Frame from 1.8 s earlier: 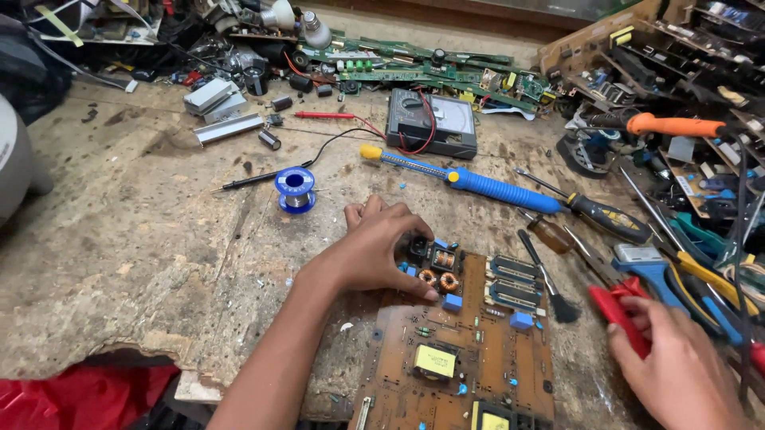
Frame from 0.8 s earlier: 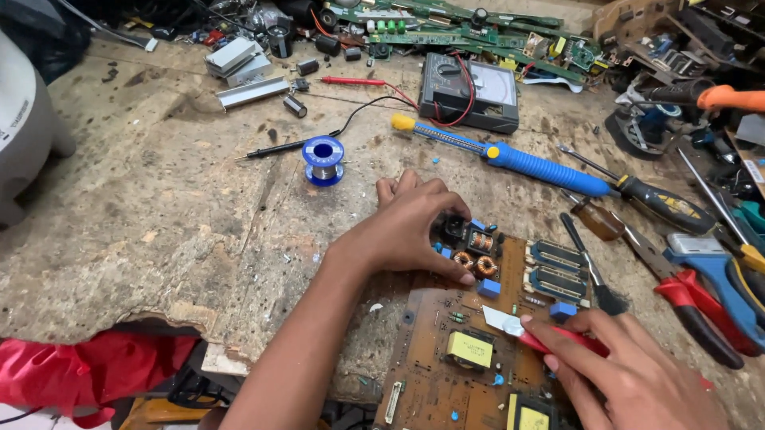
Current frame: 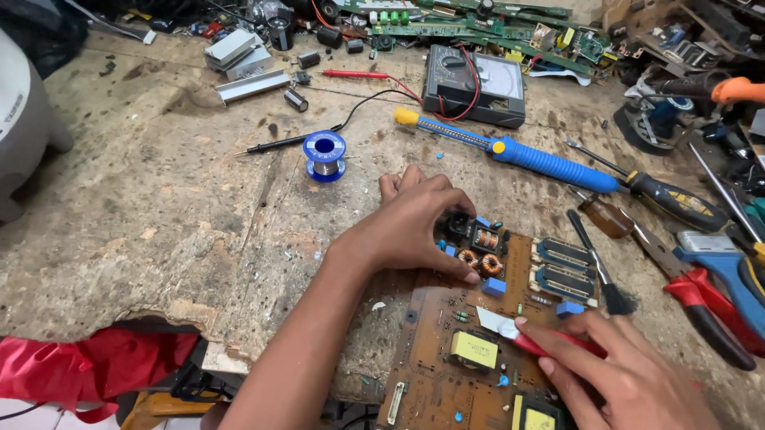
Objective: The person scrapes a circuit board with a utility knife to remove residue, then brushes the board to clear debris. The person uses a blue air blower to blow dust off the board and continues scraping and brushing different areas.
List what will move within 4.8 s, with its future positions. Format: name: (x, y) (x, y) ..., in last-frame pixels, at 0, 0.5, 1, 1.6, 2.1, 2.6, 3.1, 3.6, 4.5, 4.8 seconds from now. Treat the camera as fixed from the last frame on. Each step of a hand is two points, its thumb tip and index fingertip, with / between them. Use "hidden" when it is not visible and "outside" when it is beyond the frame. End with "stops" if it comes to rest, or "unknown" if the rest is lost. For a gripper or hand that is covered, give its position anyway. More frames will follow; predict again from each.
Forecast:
red utility knife: (557, 342) (559, 334) (556, 341) (551, 347) (566, 348) (566, 350) (553, 355) (547, 358) stops
right hand: (549, 363)/(528, 315) (545, 359)/(522, 316) (545, 362)/(526, 327) (553, 361)/(534, 320) (579, 358)/(552, 313) (542, 353)/(530, 304) (544, 348)/(529, 298) (535, 355)/(524, 309) (532, 364)/(516, 318) (531, 361)/(520, 314)

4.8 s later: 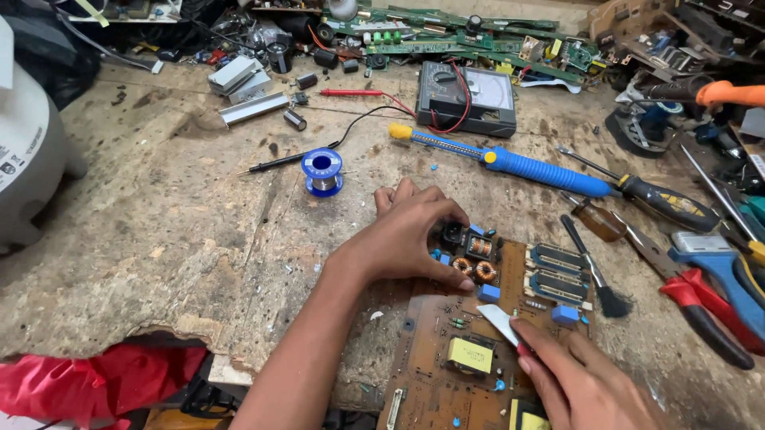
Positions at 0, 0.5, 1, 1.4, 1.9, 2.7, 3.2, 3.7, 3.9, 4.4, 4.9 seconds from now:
red utility knife: (531, 356) (525, 361) (645, 336) (669, 314) (685, 324) stops
small black brush: (593, 266) (593, 266) (593, 266) (593, 266) (581, 242) (605, 230) (530, 331) (539, 311) (484, 328) (464, 355) (536, 339)
left hand: (469, 293)/(462, 234) (470, 292)/(461, 233) (470, 291)/(462, 233) (472, 293)/(464, 235) (464, 294)/(455, 234) (461, 292)/(452, 236) stops
right hand: (526, 366)/(514, 320) (522, 369)/(510, 319) (619, 330)/(630, 277) (630, 299)/(642, 275) (582, 242)/(592, 258) (604, 230)/(604, 219) (527, 341)/(505, 342) (523, 321)/(504, 316) (494, 338)/(463, 334) (473, 349)/(449, 341) (539, 341)/(525, 337)

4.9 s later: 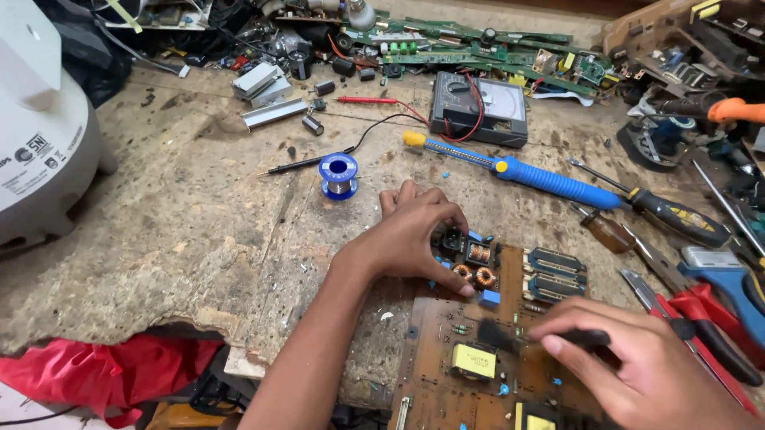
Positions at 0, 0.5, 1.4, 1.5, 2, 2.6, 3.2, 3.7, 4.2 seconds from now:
small black brush: (544, 339) (552, 347) (604, 353) (601, 396) (623, 377) (619, 373) (557, 323) (559, 325) (592, 311)
right hand: (547, 341)/(534, 338) (559, 354)/(541, 346) (608, 367)/(591, 362) (608, 392)/(589, 385) (636, 386)/(612, 380) (622, 384)/(600, 377) (565, 339)/(549, 339) (568, 335)/(554, 328) (590, 319)/(575, 310)

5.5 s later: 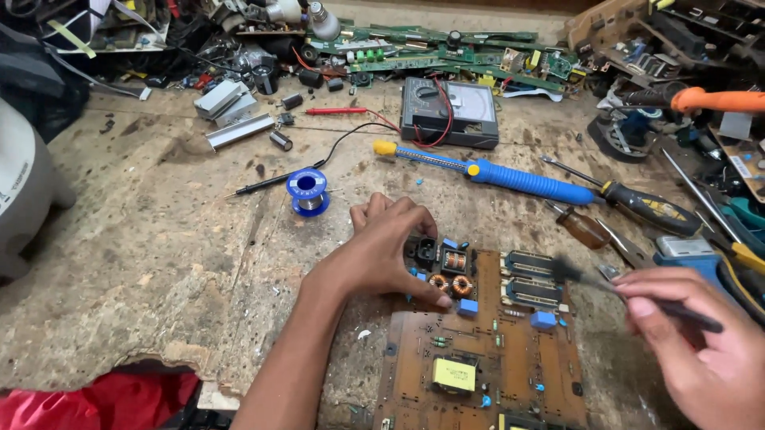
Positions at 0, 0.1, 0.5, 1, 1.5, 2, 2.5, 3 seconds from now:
small black brush: (633, 296) (587, 319) (623, 350) (534, 354) (528, 334) (513, 327) (518, 350) (522, 357)
right hand: (634, 302)/(616, 295) (590, 330)/(570, 320) (638, 363)/(604, 344) (529, 361)/(515, 359) (534, 354)/(515, 346) (524, 344)/(508, 337) (522, 350)/(508, 345) (527, 355)/(511, 353)

